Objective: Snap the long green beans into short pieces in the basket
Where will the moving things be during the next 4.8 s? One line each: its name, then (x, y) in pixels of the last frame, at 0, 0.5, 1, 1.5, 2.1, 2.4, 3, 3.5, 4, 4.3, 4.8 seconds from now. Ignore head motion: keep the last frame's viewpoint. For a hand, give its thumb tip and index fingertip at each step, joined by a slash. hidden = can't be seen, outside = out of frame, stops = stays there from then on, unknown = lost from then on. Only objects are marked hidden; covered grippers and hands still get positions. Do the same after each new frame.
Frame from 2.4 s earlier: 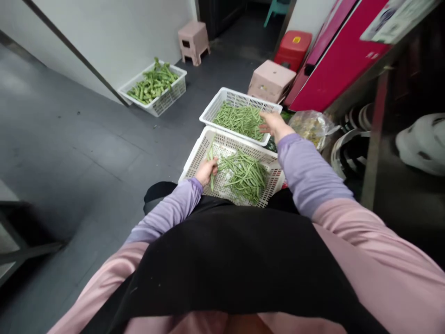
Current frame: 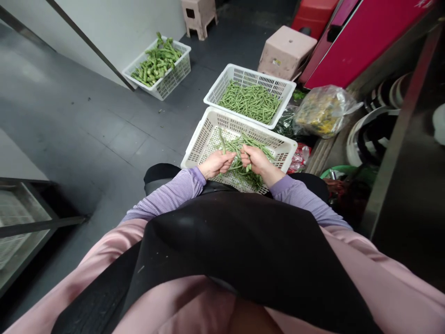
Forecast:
bunch of green beans: (240, 158) (238, 162) (242, 158) (242, 166) (243, 165) (246, 164) (243, 169) (242, 165) (246, 158) (243, 162) (251, 153)
few long green beans: hidden hidden hidden hidden hidden hidden hidden hidden hidden (222, 136) (227, 161)
left hand: (238, 152)/(227, 159) (238, 166)/(235, 165) (239, 175)/(235, 181) unknown
right hand: (235, 143)/(243, 153) (230, 148)/(237, 151) (239, 144)/(245, 149) (236, 158)/(240, 159) (229, 150)/(234, 159) (234, 145)/(240, 156) (228, 156)/(234, 166) (229, 152)/(238, 159) (235, 146)/(242, 152) (230, 149)/(239, 153) (241, 140)/(248, 146)

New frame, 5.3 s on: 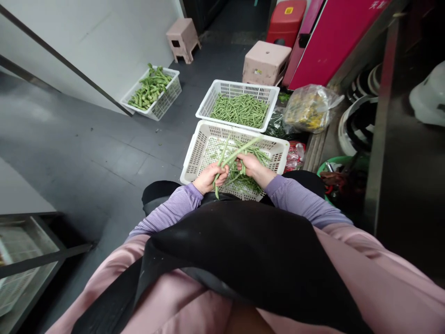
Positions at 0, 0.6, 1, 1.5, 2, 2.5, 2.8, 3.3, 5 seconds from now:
bunch of green beans: (242, 167) (239, 169) (248, 155) (237, 171) (241, 161) (243, 158) (241, 166) (243, 163) hidden
few long green beans: (222, 166) (201, 147) (217, 137) (212, 160) (219, 166) (225, 159) (212, 166) (221, 155) hidden
left hand: (226, 168)/(226, 168) (207, 135)/(212, 142) (224, 149)/(221, 152) (217, 161)/(212, 162) (227, 155)/(230, 163) (229, 168)/(223, 169) (220, 153)/(218, 163) (226, 147)/(224, 155) (229, 167)/(230, 171)
right hand: (232, 151)/(237, 154) (223, 158)/(230, 164) (239, 141)/(242, 148) (225, 156)/(231, 159) (231, 144)/(237, 151) (234, 143)/(241, 147) (226, 153)/(233, 158) (231, 151)/(236, 156) unknown

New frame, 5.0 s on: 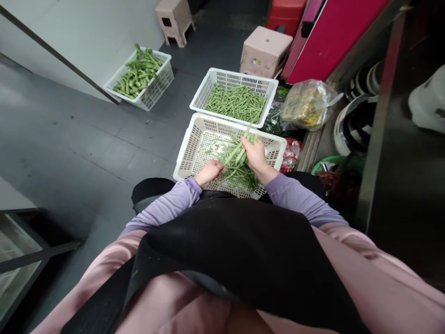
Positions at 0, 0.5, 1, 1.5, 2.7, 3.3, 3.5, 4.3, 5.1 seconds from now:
bunch of green beans: hidden (237, 171) (240, 162) (239, 168) (241, 163) (239, 162) (244, 159) (243, 167) (241, 170)
left hand: (225, 167)/(225, 171) (220, 131)/(218, 140) (219, 138)/(219, 143) (224, 151)/(225, 155) (206, 148)/(208, 150) (215, 135)/(217, 133) (226, 163)/(228, 169) (221, 155)/(218, 165) (235, 145)/(224, 153)

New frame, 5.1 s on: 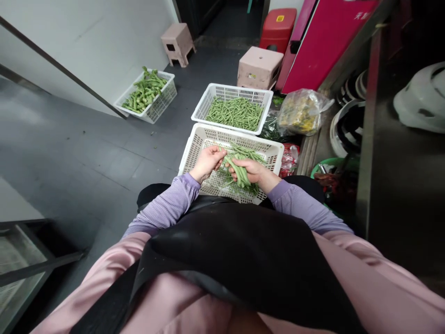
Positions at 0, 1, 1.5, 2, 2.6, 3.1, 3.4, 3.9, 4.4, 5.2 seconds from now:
bunch of green beans: (239, 173) (235, 183) hidden hidden hidden hidden hidden hidden hidden hidden
bunch of green beans: hidden hidden hidden hidden (228, 159) (224, 146) (222, 147) (220, 149) (206, 153) (219, 158)
left hand: (231, 149)/(222, 157) (226, 175)/(221, 181) (205, 170)/(208, 168) (214, 169)/(215, 171) (215, 173)/(217, 176) (214, 153)/(217, 157) (222, 157)/(221, 160) (217, 162)/(216, 164) (205, 141)/(205, 147) (212, 154)/(209, 155)
right hand: (228, 161)/(230, 165) (223, 175)/(223, 178) unknown

